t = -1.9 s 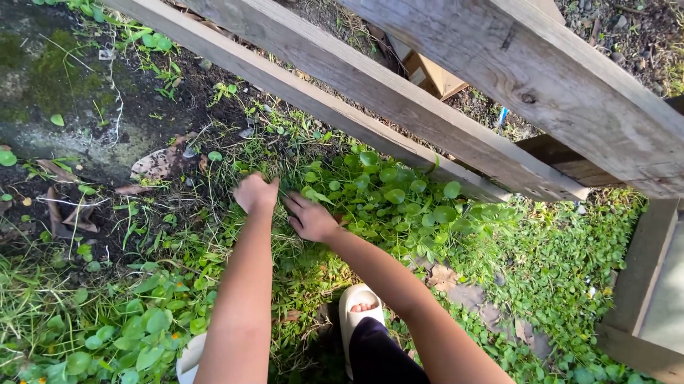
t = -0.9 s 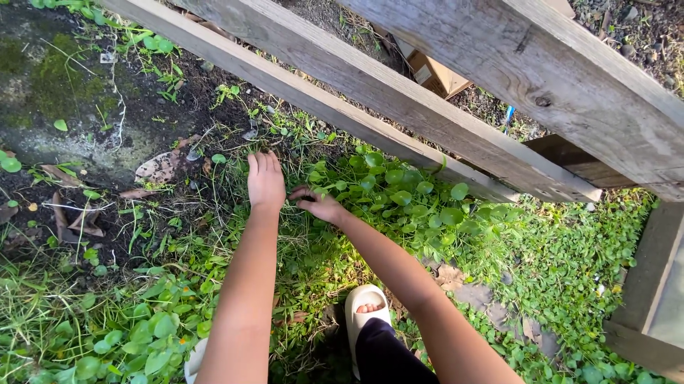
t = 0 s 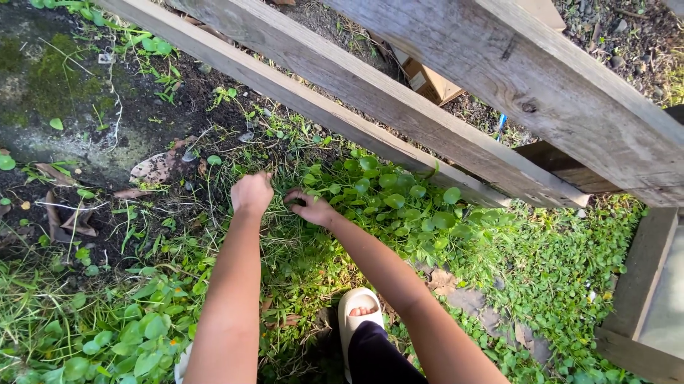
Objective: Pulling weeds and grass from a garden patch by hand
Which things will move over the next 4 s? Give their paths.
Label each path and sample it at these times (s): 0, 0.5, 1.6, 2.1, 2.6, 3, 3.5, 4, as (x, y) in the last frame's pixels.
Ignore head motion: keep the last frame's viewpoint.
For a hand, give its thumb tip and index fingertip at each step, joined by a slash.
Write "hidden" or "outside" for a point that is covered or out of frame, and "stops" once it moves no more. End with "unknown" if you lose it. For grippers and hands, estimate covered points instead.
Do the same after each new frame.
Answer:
clump of thin green grass: (276, 201) (273, 202) (264, 204) (276, 199) (273, 199) (275, 198) (263, 188) (265, 189)
left hand: (269, 176)/(269, 187) (261, 167)/(261, 181) (226, 174)/(222, 161) (264, 177)/(260, 179) (263, 172)/(267, 179) (265, 176)/(269, 184) (254, 156)/(262, 163) (257, 159)/(264, 165)
right hand: (294, 217)/(287, 212) (295, 218)/(289, 212) (286, 217)/(280, 204) (284, 214)/(283, 182) (284, 215)/(284, 181) (283, 191)/(286, 191) (263, 168)/(261, 163) (268, 159)/(264, 164)

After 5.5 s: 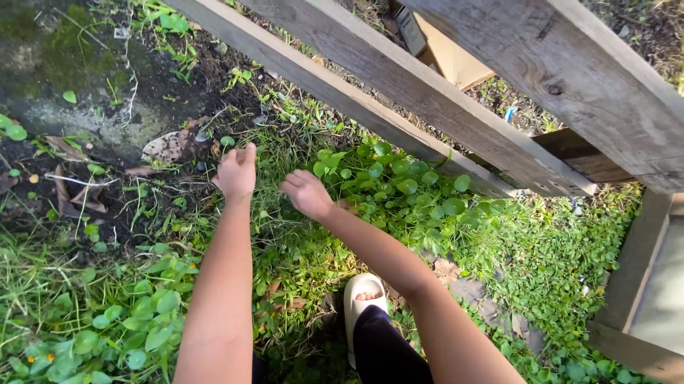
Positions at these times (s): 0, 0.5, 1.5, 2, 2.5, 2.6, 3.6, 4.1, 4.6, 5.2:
clump of thin green grass: (269, 183) (278, 189) (270, 174) (264, 176) (261, 177) (260, 180) (280, 187) (289, 187) (284, 189) (264, 199)
left hand: (254, 144)/(248, 156) (269, 184)/(271, 184) (259, 150)/(259, 141) (250, 149)/(250, 144) (239, 138)/(244, 137) (247, 144)/(246, 144) (258, 164)/(256, 156) (279, 194)/(282, 173) (248, 180)/(259, 173) (212, 201)/(219, 207)
right hand: (281, 189)/(283, 191) (306, 163)/(292, 159) (267, 143)/(266, 147) (268, 143)/(270, 148) (277, 175)/(274, 175) (269, 194)/(266, 181) (316, 187)/(309, 183) (308, 174)/(307, 145) (322, 185)/(325, 155) (315, 200)/(307, 201)

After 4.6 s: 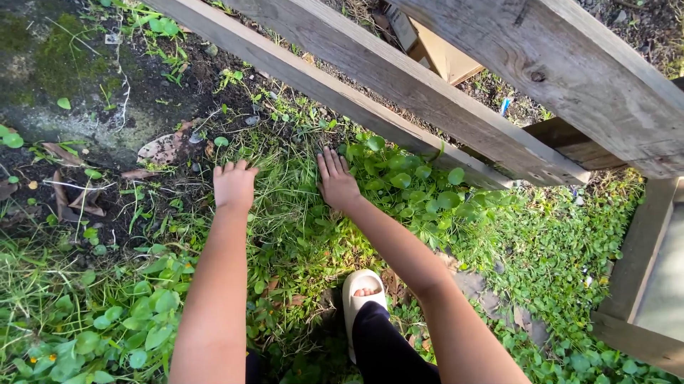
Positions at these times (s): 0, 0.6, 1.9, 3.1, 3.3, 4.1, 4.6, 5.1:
clump of thin green grass: (280, 190) (259, 201) (270, 203) (274, 188) (274, 188) (273, 186) (260, 181) (267, 184)
left hand: (243, 182)/(255, 175) (207, 204)/(215, 210) (263, 170)/(256, 164) (264, 166)/(265, 166) (259, 168)/(263, 170) (264, 169)/(265, 172) (250, 155)/(254, 162) (262, 167)/(263, 174)
right hand: (317, 185)/(319, 154) (310, 199)/(303, 201) (303, 239)/(285, 245) (295, 200)/(287, 189) (294, 201)/(286, 185) (275, 160)/(273, 158) (259, 159)/(256, 156) (266, 160)/(269, 159)

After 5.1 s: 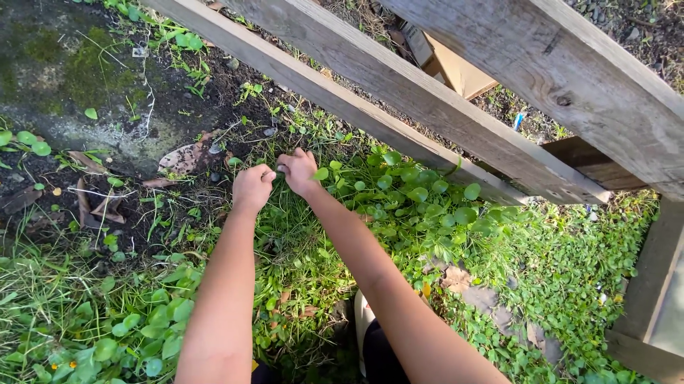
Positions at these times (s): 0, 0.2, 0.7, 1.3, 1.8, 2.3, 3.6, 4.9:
clump of thin green grass: (278, 191) (279, 192) (267, 195) (256, 204) (267, 200) (273, 195) (253, 195) (243, 206)
left hand: (274, 174)/(274, 181) (275, 177)/(278, 181) (238, 168)/(244, 172) (231, 190)/(220, 179) (252, 183)/(249, 184) (266, 180)/(263, 188) (235, 189)/(240, 194) (221, 193)/(221, 192)
right hand: (277, 167)/(280, 167) (276, 167)/(279, 169) (290, 195)/(288, 190) (296, 205)/(260, 194) (292, 219)/(272, 215) (281, 208)/(277, 180) (288, 210)/(281, 184) (258, 181)/(255, 176)

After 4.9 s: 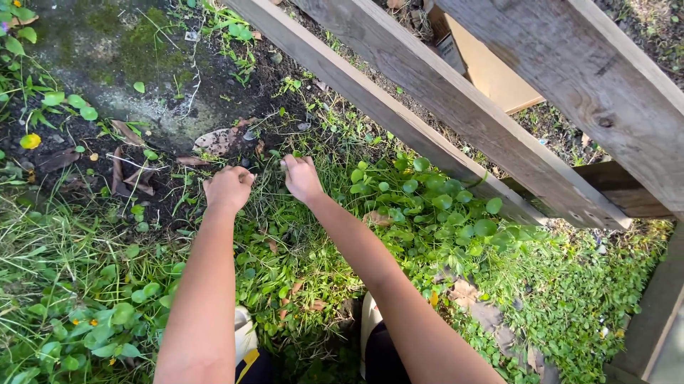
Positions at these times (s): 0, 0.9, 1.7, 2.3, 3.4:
clump of thin green grass: (268, 192) (283, 184) (276, 176) (275, 177) (290, 183)
left hand: (250, 176)/(250, 176) (270, 174)/(279, 165) (268, 163)/(271, 160) (265, 159)/(268, 160) (286, 161)/(272, 159)
right hand: (285, 170)/(283, 165) (280, 156)/(282, 155) (281, 150)/(282, 153) (279, 158)/(281, 160) (300, 179)/(298, 168)

